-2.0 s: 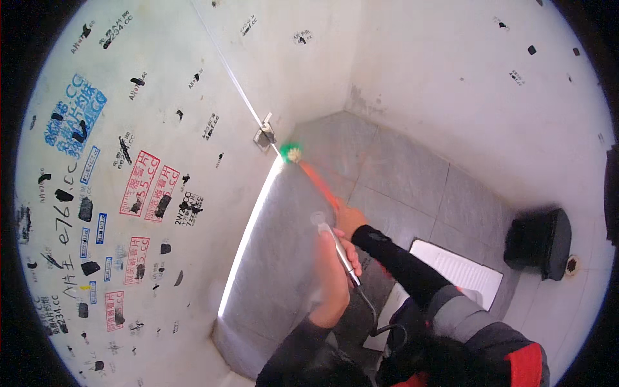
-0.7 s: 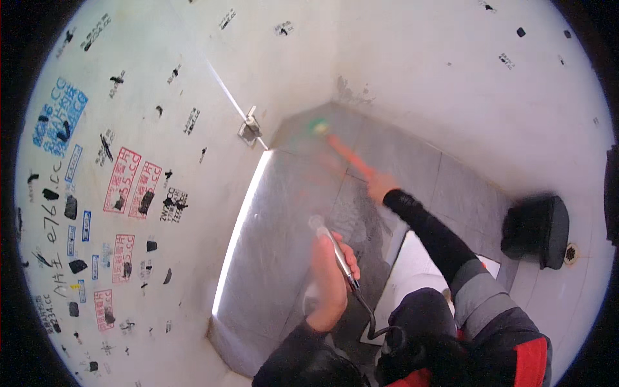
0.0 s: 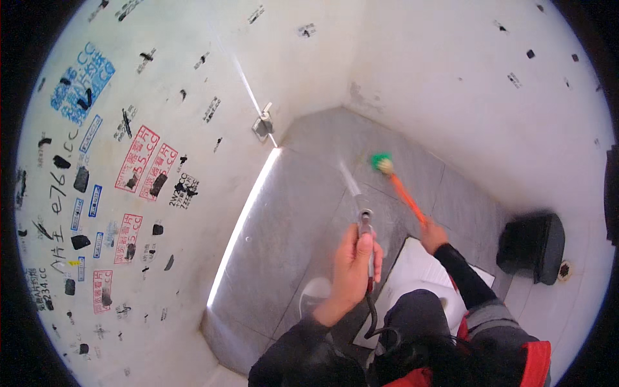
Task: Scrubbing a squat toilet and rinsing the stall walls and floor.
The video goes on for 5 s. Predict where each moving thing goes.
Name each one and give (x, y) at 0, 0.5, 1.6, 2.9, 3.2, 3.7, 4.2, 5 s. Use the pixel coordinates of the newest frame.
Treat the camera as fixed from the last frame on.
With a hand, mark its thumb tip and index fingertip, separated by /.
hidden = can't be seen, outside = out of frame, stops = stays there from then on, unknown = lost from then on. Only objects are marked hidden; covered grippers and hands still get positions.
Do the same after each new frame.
orange-handled toilet brush with green bristles: (410, 203) (370, 188) (314, 221) (401, 236) (251, 315) (273, 342) (302, 372) (278, 376)
metal hand sprayer with coiled hose: (367, 237) (382, 240) (337, 233) (274, 302) (251, 347) outside outside outside
left hand: (367, 234)/(373, 240) (381, 239)/(388, 242) (334, 230)/(343, 238) (251, 292)/(278, 292) (228, 345)/(246, 334) outside outside outside
right hand: (422, 226)/(425, 224) (370, 197)/(373, 194) (336, 231)/(337, 225) (439, 251)/(434, 240) (284, 309)/(282, 302) (296, 335)/(288, 331) (310, 375)/(303, 366) (281, 382)/(290, 381)

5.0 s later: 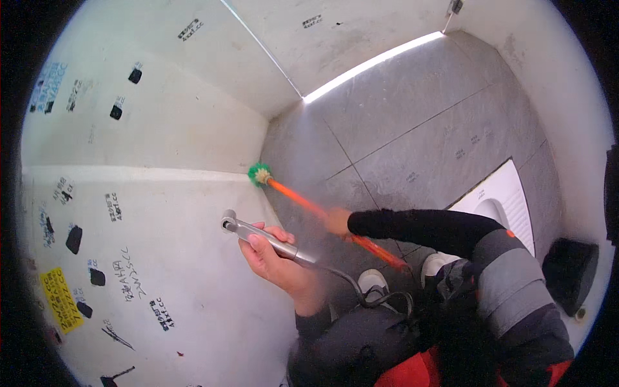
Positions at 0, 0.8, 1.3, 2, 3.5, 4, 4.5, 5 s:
orange-handled toilet brush with green bristles: (324, 215) (338, 159) (337, 160) (355, 137) (377, 127) (412, 210) (412, 207) (480, 138)
metal hand sprayer with coiled hose: (264, 240) (274, 229) (280, 229) (283, 225) (304, 227) (322, 225) (349, 216) (377, 212)
left hand: (249, 237)/(263, 228) (260, 226)/(275, 216) (264, 225)/(280, 215) (272, 222)/(287, 209) (291, 226)/(309, 209) (304, 221)/(324, 206) (335, 204)/(351, 197) (355, 190)/(376, 190)
right hand: (323, 224)/(332, 231) (348, 172)/(343, 161) (344, 171)/(346, 166) (364, 145)/(369, 143) (388, 150)/(384, 143) (429, 217)/(438, 215) (429, 223)/(436, 225) (480, 148)/(481, 155)

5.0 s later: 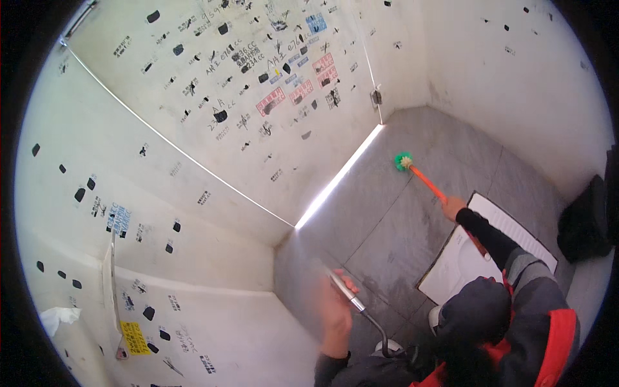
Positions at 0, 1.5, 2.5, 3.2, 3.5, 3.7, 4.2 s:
orange-handled toilet brush with green bristles: (437, 193) (444, 198) (407, 198) (389, 214) (392, 219) (388, 238) (388, 251)
metal hand sprayer with coiled hose: (342, 287) (379, 268) (388, 200) (378, 223) (379, 226) (365, 255) (375, 281)
stall door with stickers and green handle: (242, 92) (242, 92) (242, 92) (213, 12) (221, 11) (214, 16) (179, 17)
left hand: (321, 278)/(338, 274) (365, 259)/(380, 263) (271, 182)/(255, 172) (145, 125)/(151, 132) (155, 126)/(151, 138) (150, 117)/(151, 129) (156, 122)/(157, 135)
right hand: (440, 202)/(446, 206) (441, 207)/(441, 216) (394, 189)/(377, 200) (382, 208)/(368, 214) (385, 214)/(371, 220) (374, 241)/(360, 249) (384, 260)/(369, 273)

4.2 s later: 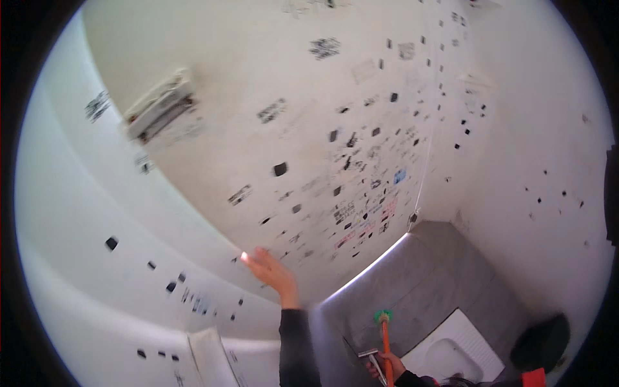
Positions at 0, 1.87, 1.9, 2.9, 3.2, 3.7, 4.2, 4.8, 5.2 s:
orange-handled toilet brush with green bristles: (387, 350) hidden hidden hidden hidden hidden hidden hidden (551, 372)
stall door with stickers and green handle: (290, 140) outside outside hidden hidden hidden hidden hidden hidden
left hand: (257, 250)/(248, 248) (416, 380)/(394, 339) (422, 384)/(404, 343) unknown

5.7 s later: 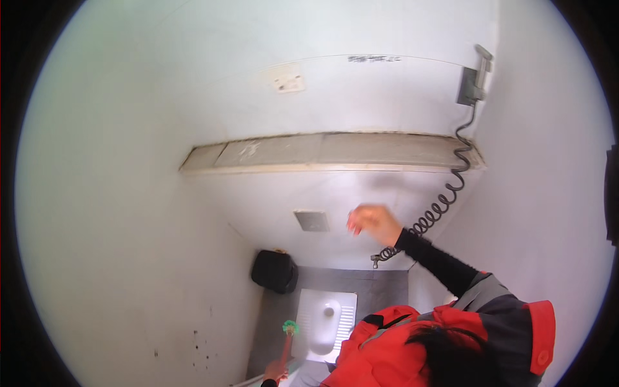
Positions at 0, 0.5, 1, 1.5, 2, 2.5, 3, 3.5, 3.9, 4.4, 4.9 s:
orange-handled toilet brush with green bristles: (286, 352) outside outside outside outside hidden hidden hidden hidden hidden hidden
left hand: (288, 368)/(286, 368) outside outside outside outside unknown
right hand: (355, 217)/(353, 226) (274, 374)/(264, 369) outside (224, 369)/(234, 377) outside unknown

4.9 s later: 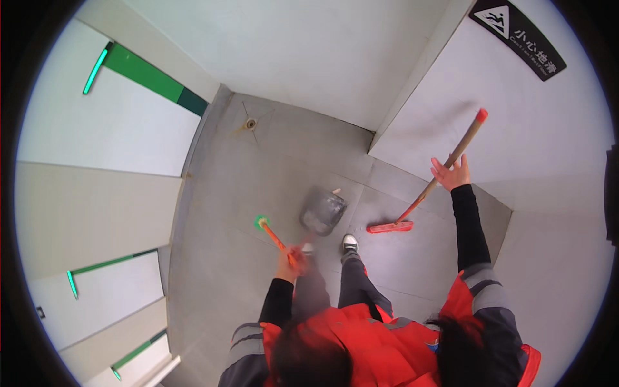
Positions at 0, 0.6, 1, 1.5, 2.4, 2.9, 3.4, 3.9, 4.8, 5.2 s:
orange-handled toilet brush with green bristles: (280, 244) (280, 243) (277, 248) (277, 279) (252, 358) outside outside outside outside outside
red broom with wooden handle: (435, 181) (400, 221) (368, 238) (382, 211) (327, 223) (261, 254) (199, 300) (197, 316) (177, 358) (183, 383)
dark dustpan with red handle: (322, 212) (319, 211) (317, 214) (317, 230) (283, 266) (253, 327) (251, 365) (246, 370) outside outside
left hand: (291, 245)/(297, 250) (293, 242)/(296, 247) (294, 247)/(296, 253) (295, 274)/(296, 278) (263, 355)/(267, 355) outside outside outside outside outside
right hand: (464, 153)/(449, 154) (421, 270)/(424, 265) (416, 299)/(417, 298) (389, 278)/(394, 276) (328, 300)/(329, 299) (259, 305)/(261, 304) (181, 338)/(182, 337) (179, 350)/(179, 350) (164, 385)/(164, 385) outside

